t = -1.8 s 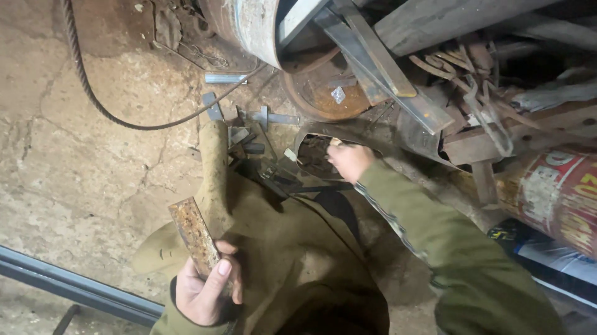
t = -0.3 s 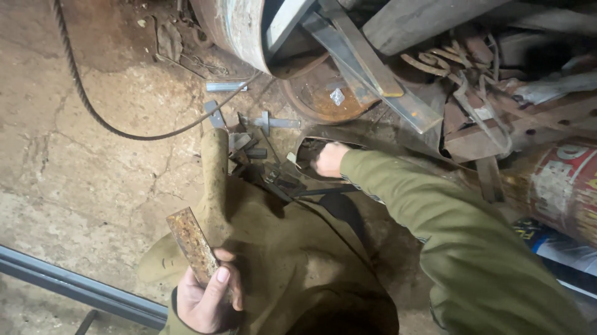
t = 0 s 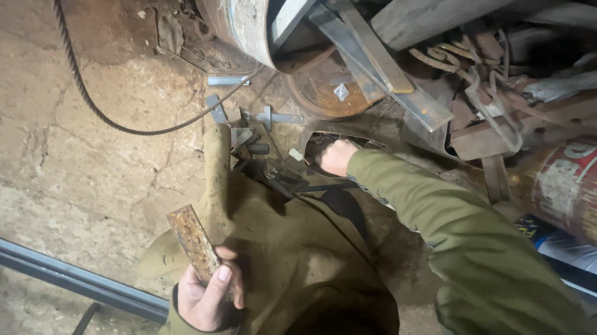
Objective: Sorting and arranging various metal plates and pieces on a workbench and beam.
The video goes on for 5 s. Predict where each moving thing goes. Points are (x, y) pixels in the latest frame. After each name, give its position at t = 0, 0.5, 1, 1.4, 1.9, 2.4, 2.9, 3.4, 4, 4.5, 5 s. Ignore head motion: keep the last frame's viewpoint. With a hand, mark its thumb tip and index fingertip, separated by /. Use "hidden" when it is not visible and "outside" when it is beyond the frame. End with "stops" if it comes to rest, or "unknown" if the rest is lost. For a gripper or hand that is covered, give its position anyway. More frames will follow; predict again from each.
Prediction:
rusty flat metal bar: (196, 246) (195, 244) (192, 251) (200, 243) (203, 238) (204, 254) (273, 269) (242, 295) (245, 323) (173, 333) outside
dark angle iron piece with hole: hidden hidden hidden hidden (353, 171) (360, 160) (331, 283) (298, 310) (312, 331) outside (195, 320)
small dark rectangular metal plate: hidden hidden hidden hidden hidden hidden hidden (350, 304) (352, 332) outside outside
left hand: (224, 270)/(229, 252) (223, 266)/(227, 250) (222, 273)/(228, 257) (228, 265)/(233, 251) (230, 262)/(237, 247) (233, 279)/(236, 263) (307, 307)/(295, 297) (286, 324)/(273, 308) outside outside outside
right hand: (328, 164)/(332, 161) (321, 158)/(324, 157) (331, 160)/(337, 159) (335, 163)/(341, 162) (345, 174)/(348, 169) (378, 155)/(378, 153) (361, 247)/(350, 241) (332, 314)/(320, 294) outside/(326, 334) outside outside

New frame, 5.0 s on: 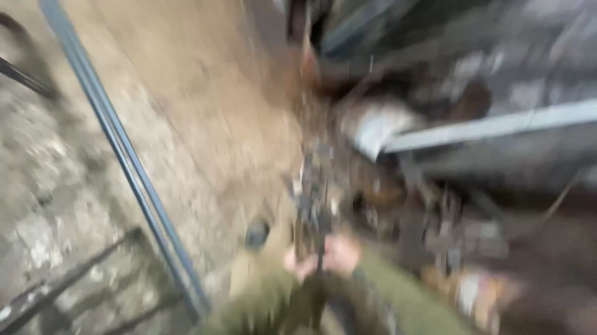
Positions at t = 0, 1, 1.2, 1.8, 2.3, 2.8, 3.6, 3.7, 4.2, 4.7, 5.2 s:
rusty flat metal bar: (302, 237) outside outside outside outside outside outside outside outside outside outside
dark angle iron piece with hole: (323, 233) (176, 181) (85, 83) outside outside outside outside outside outside outside outside
small dark rectangular metal plate: (338, 251) (237, 156) (102, 57) outside outside outside outside outside outside outside outside
left hand: (315, 265)/(312, 253) (81, 194)/(50, 185) outside outside outside outside outside outside outside outside outside
right hand: (316, 270)/(315, 257) (180, 170)/(186, 153) (42, 76)/(69, 79) outside outside outside outside outside outside outside outside

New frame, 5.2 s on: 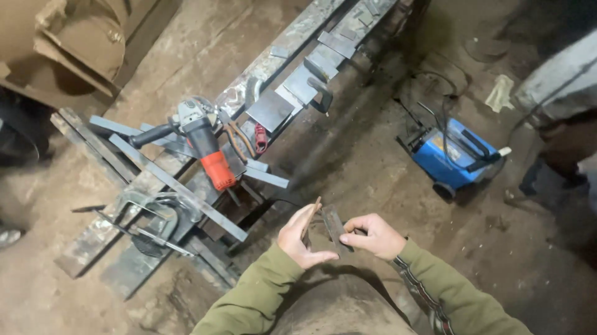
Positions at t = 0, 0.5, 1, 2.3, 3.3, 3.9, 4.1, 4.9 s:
rusty flat metal bar: (311, 219) (320, 140) (304, 102) (295, 89) (297, 88) (279, 120) (284, 124) (301, 122)
dark angle iron piece with hole: (336, 229) (339, 158) (324, 123) (304, 92) stops
small dark rectangular metal plate: (359, 232) hidden hidden (365, 99) (367, 97) (361, 58) (336, 43) (310, 22)
left hand: (335, 259)/(316, 201) (350, 170)/(318, 126) (332, 124)/(297, 93) (317, 108)/(286, 83) (319, 107)/(286, 83) (283, 121)/(288, 120) (282, 127)/(288, 123) (299, 123)/(297, 122)
right hand: (342, 238)/(344, 241) (347, 154)/(350, 159) (333, 110)/(332, 113) (357, 94)/(355, 95) (359, 94)/(356, 95) (358, 54)/(348, 50) (338, 38)/(327, 32) (315, 14)/(313, 9)

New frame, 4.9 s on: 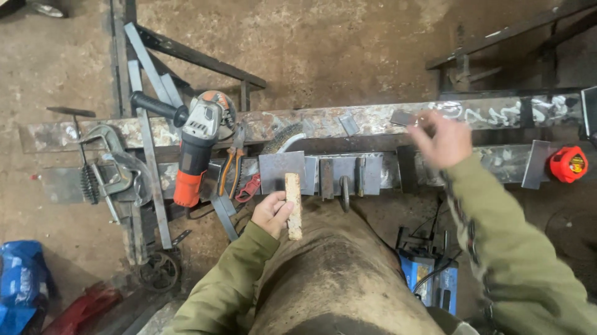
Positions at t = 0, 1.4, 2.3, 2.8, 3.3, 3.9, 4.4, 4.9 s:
rusty flat metal bar: (293, 206) (336, 216) (325, 116) (320, 119) stops
small grey metal shim: hidden hidden hidden (455, 152) (300, 239) (276, 238) hidden hidden
left hand: (290, 205)/(293, 197) (331, 221)/(335, 212) (320, 119)/(320, 110) (294, 127)/(291, 122) (288, 236)/(293, 231) (277, 227)/(280, 227) (277, 198)/(261, 146) (281, 198)/(273, 152)
right hand: (403, 135)/(409, 125) (461, 165)/(468, 156) (464, 163)/(466, 155) (440, 160)/(446, 153) (305, 247)/(307, 238) (286, 264)/(297, 257) (308, 269)/(317, 259) (329, 266)/(337, 258)

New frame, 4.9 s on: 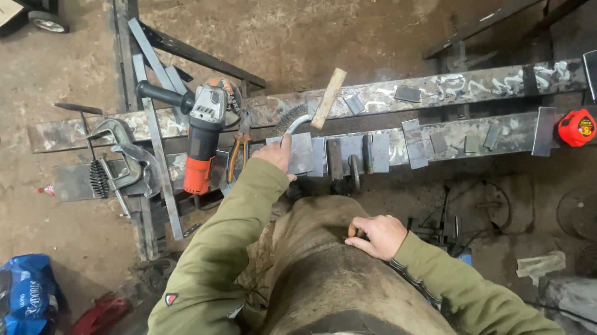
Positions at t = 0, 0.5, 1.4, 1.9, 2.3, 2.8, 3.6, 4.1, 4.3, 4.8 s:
square steel plate: (291, 154) (291, 154) (258, 163) (289, 161) (289, 156) stops
left hand: (294, 179)/(284, 134) (293, 178)/(282, 136) (266, 194)/(241, 145) (288, 185)/(280, 139) (291, 179)/(282, 135) (305, 175)/(300, 161) (323, 190)/(328, 183) (329, 189)/(333, 187) stops
right hand: (348, 243)/(355, 235) (346, 237)/(353, 227) (390, 204)/(401, 202) (495, 141)/(507, 145) (495, 140)/(499, 144) (404, 180)/(406, 177) (334, 197)/(334, 198) (331, 207)/(333, 174) (334, 208)/(334, 177) (334, 203)/(334, 174)

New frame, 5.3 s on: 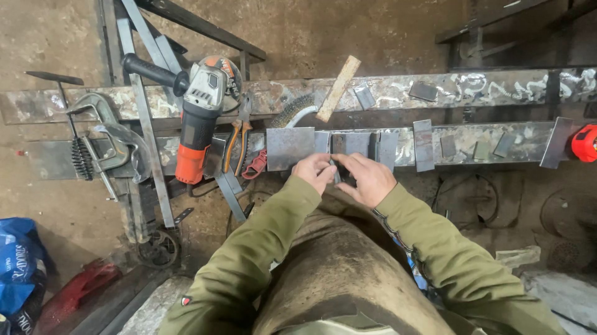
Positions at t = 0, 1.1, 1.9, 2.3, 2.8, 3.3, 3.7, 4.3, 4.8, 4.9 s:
square steel plate: (290, 148) (290, 148) (290, 148) (290, 148) (291, 148) (313, 152) (310, 185) (338, 127) (347, 125) (349, 126)
small grey metal shim: (335, 173) (335, 155) (335, 156) (336, 157) (336, 155) (336, 157) (336, 157) hidden hidden hidden
left hand: (333, 168)/(331, 161) (331, 155)/(330, 144) (330, 155)/(329, 146) (325, 159)/(321, 140) (298, 159)/(308, 127) (316, 178)/(314, 126) (315, 163)/(322, 162) (315, 121)/(319, 122) (329, 114)/(329, 102) (332, 115)/(332, 103)
right hand: (337, 188)/(337, 155) (338, 165)/(342, 157) (338, 164)/(341, 159) (337, 164)/(341, 161) (338, 164)/(342, 161) (339, 164)/(343, 161) (338, 164)/(342, 161) (338, 165)/(341, 163) (338, 166)/(352, 169) (338, 166)/(353, 171)

